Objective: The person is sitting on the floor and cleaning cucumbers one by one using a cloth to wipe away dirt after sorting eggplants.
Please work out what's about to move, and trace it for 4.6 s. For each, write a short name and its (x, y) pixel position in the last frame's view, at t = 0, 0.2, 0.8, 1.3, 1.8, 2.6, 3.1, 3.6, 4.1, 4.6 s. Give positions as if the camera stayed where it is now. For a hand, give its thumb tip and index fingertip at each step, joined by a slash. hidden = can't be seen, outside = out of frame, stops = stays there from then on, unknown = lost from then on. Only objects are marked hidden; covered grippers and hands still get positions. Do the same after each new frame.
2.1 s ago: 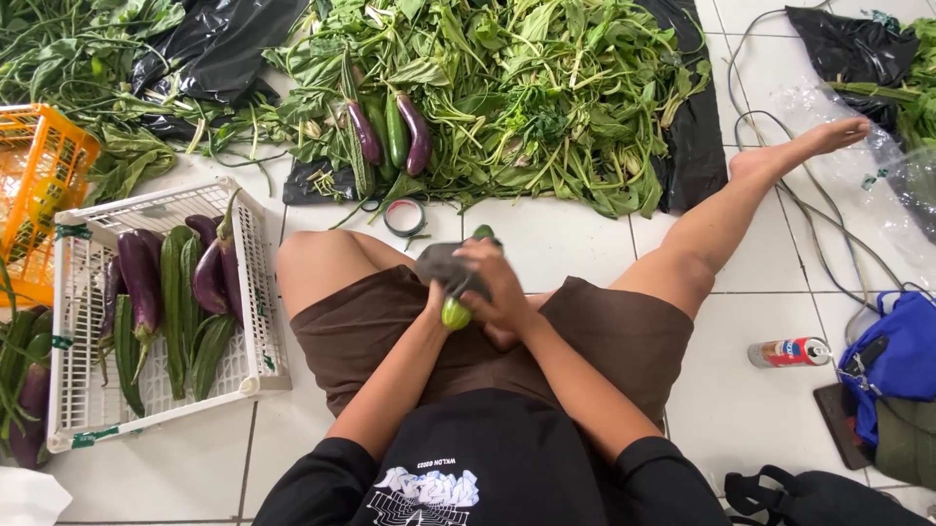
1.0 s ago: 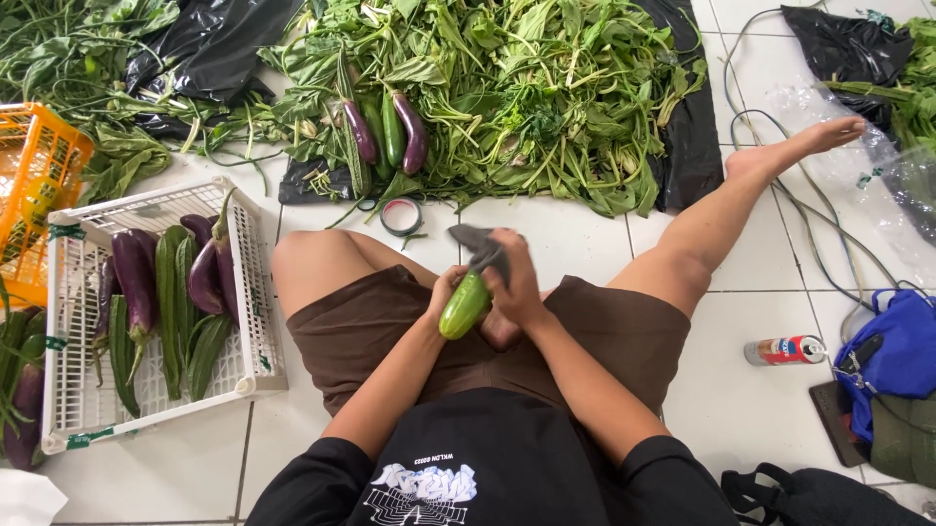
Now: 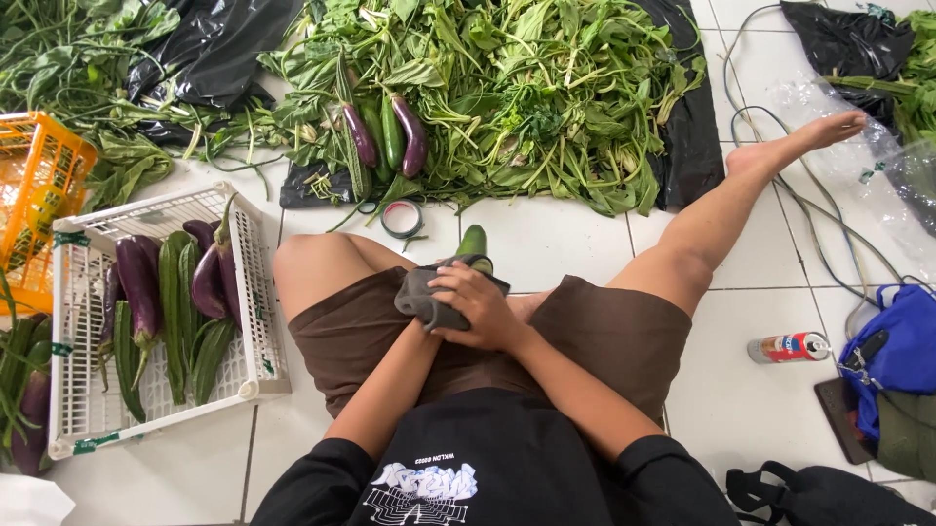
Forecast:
green cucumber: (459, 273) (473, 287) (464, 277) (467, 281) (478, 292) (475, 295) (475, 290) (457, 271) (472, 288) (477, 298)
dark gray cloth: (433, 297) (464, 262) (434, 297) (437, 288) (495, 241) (480, 256) (473, 254) (429, 297) (461, 268) (491, 250)
left hand: (460, 284)/(472, 258) (465, 261)/(471, 271) (463, 265)/(479, 267) (458, 261)/(483, 256) (469, 265)/(477, 275) (465, 266)/(474, 275) (462, 266)/(470, 271) (471, 267)/(479, 279) stops
right hand: (428, 335)/(431, 296) (462, 285)/(465, 253) (435, 329)/(436, 294) (439, 318)/(445, 285) (499, 256)/(501, 230) (479, 275)/(480, 247) (482, 274)/(477, 243) (430, 333)/(430, 297) (462, 292)/(464, 257) (492, 266)/(493, 240)

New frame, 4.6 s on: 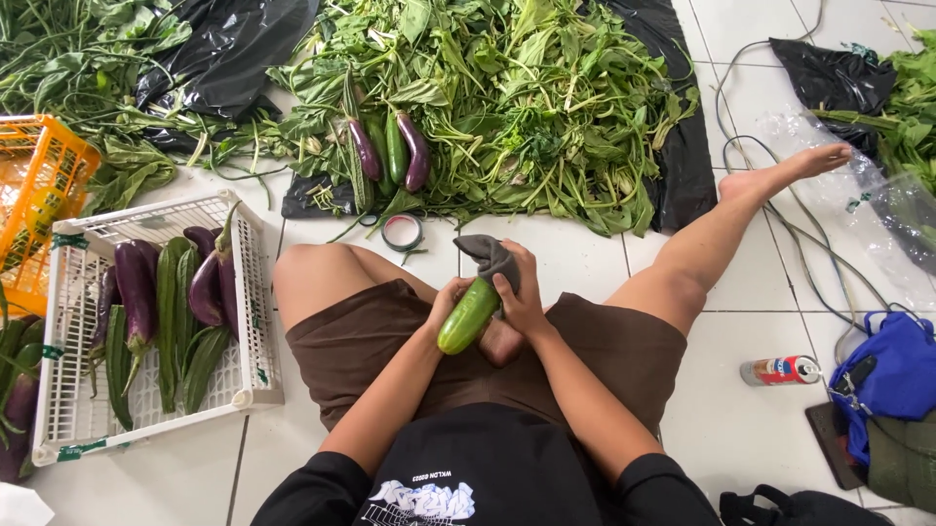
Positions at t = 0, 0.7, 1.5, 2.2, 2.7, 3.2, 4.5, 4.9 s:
green cucumber: (475, 308) (474, 307) (474, 307) (478, 309) (464, 294) (453, 290) (475, 311) (461, 285)
dark gray cloth: (490, 260) (486, 260) (486, 254) (494, 256) (439, 296) (423, 315) (494, 253) (432, 301)
left hand: (467, 276)/(473, 291) (467, 278)/(474, 288) (467, 275)/(475, 286) (472, 280)/(482, 289) (438, 282)/(457, 275) (434, 327)/(436, 287) (469, 281)/(483, 290) (465, 281)/(474, 292)
right hand: (490, 275)/(491, 250) (483, 273)/(485, 247) (489, 273)/(492, 244) (498, 269)/(500, 248) (441, 328)/(443, 292) (433, 338)/(431, 298) (498, 274)/(500, 247) (436, 338)/(436, 300)

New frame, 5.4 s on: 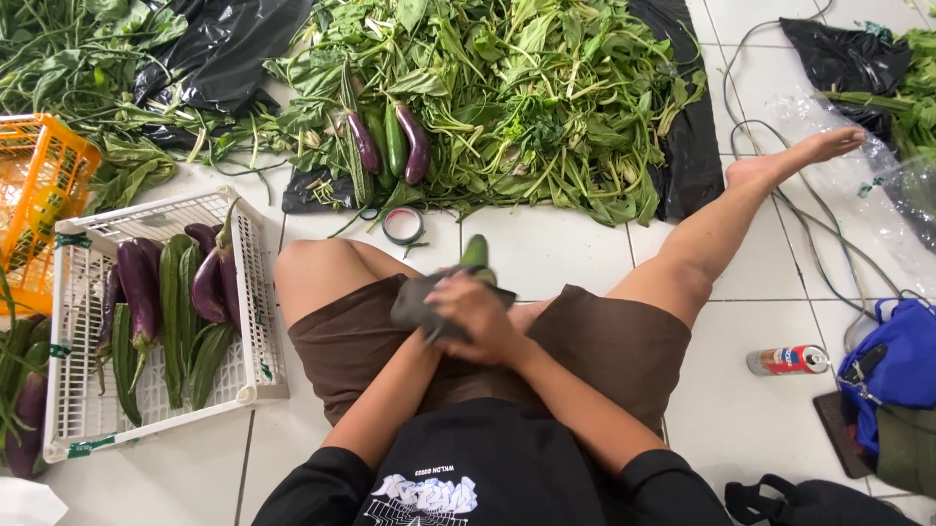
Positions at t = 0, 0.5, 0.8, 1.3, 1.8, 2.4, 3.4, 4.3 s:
green cucumber: (461, 282) (477, 307) (474, 284) (553, 293) (580, 330) (571, 325) (457, 304) (456, 299)
dark gray cloth: (429, 305) (491, 255) (446, 311) (532, 304) (616, 281) (582, 286) (445, 263) (426, 293)
left hand: (470, 279)/(474, 290) (470, 275)/(475, 288) (445, 314)/(457, 279) (541, 285)/(547, 305) (563, 296)/(571, 318) (551, 281)/(566, 302) (458, 270)/(477, 270) (441, 289)/(457, 266)
right hand: (434, 341)/(435, 304) (492, 270)/(493, 246) (454, 329)/(455, 293) (533, 351)/(538, 306) (612, 311)/(624, 271) (583, 336)/(593, 289) (448, 282)/(445, 260) (427, 324)/(428, 291)

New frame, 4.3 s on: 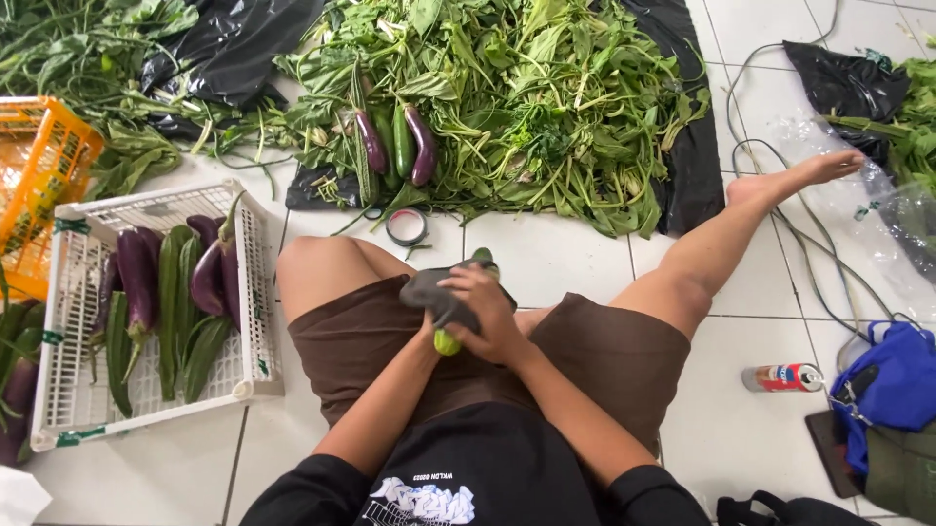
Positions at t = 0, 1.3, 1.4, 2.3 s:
green cucumber: (464, 302) (460, 284) (468, 299) (474, 309)
dark gray cloth: (439, 297) (435, 307) (452, 286) (491, 253)
left hand: (450, 292)/(466, 270) (438, 317)/(442, 284) (452, 283)/(468, 276) (466, 275)/(476, 285)
right hand: (438, 328)/(440, 294) (454, 323)/(451, 284) (459, 317)/(455, 281) (494, 276)/(497, 246)

